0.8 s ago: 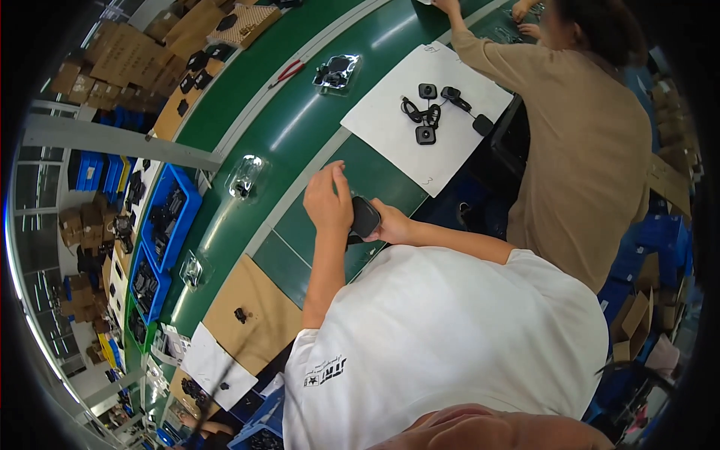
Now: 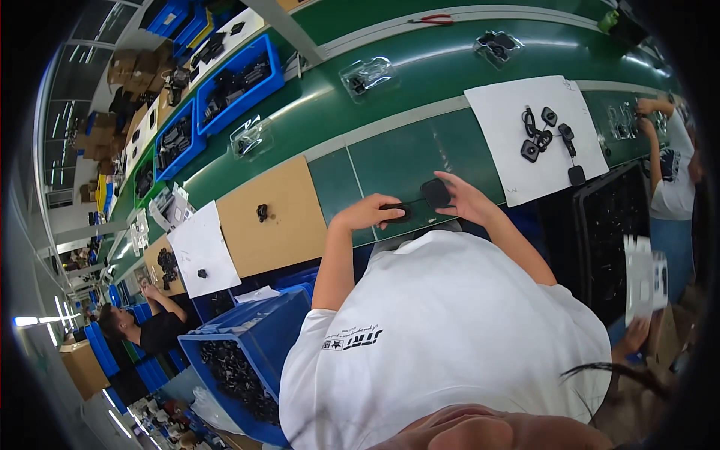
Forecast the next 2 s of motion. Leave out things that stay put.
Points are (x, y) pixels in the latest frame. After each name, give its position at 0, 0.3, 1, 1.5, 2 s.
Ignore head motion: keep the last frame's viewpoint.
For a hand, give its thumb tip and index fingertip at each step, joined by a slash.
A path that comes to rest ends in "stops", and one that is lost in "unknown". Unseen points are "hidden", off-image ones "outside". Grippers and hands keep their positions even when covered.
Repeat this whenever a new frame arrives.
black square device with short cable and attached mount: (433, 195) (417, 196) (429, 190) (458, 171) (421, 178)
clear plastic blister tray with black parts: (251, 137) (251, 137) (265, 122) (376, 158) (390, 184)
left hand: (400, 213)/(396, 220) (388, 200)/(384, 208) (279, 135)/(279, 129) (385, 172)/(385, 165) (385, 167)/(384, 159)
right hand: (449, 183)/(436, 177) (421, 212)/(408, 183) (424, 183)/(416, 180) (457, 163)/(453, 157) (418, 192)/(410, 165)

